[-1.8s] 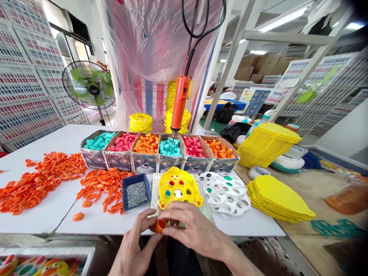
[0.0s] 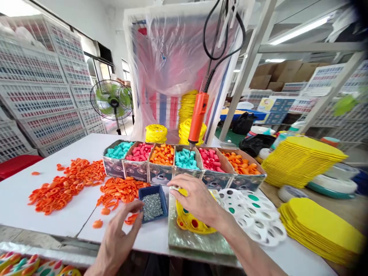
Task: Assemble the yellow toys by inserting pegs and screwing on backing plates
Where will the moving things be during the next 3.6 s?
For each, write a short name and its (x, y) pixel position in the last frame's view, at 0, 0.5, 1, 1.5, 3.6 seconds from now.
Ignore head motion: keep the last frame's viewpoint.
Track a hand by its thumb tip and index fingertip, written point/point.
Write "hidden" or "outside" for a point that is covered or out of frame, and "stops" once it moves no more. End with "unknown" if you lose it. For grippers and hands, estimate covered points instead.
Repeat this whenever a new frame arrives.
pink-red peg: hidden hidden hidden (139, 150) (211, 221)
left hand: (140, 213)/(142, 205) (122, 156)/(122, 154) (125, 157)/(124, 155) (122, 156)/(120, 155) outside/(195, 258)
right hand: (171, 189)/(166, 187) (141, 156)/(140, 154) (135, 161)/(137, 159) (137, 153)/(137, 150) (215, 228)/(209, 222)

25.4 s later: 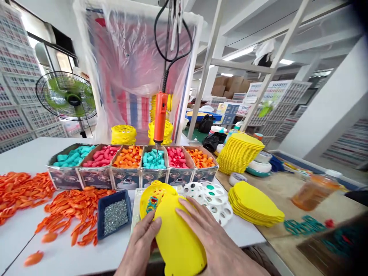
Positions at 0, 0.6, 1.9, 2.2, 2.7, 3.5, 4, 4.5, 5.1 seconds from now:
yellow backing plate: (177, 236) (158, 210) (160, 209) (160, 210) (159, 210) (156, 213) (159, 210) stops
right hand: outside/(175, 212) (157, 244)/(160, 194) (162, 205)/(163, 185) (163, 194)/(162, 183) (165, 189)/(165, 186) (157, 191)/(158, 179) stops

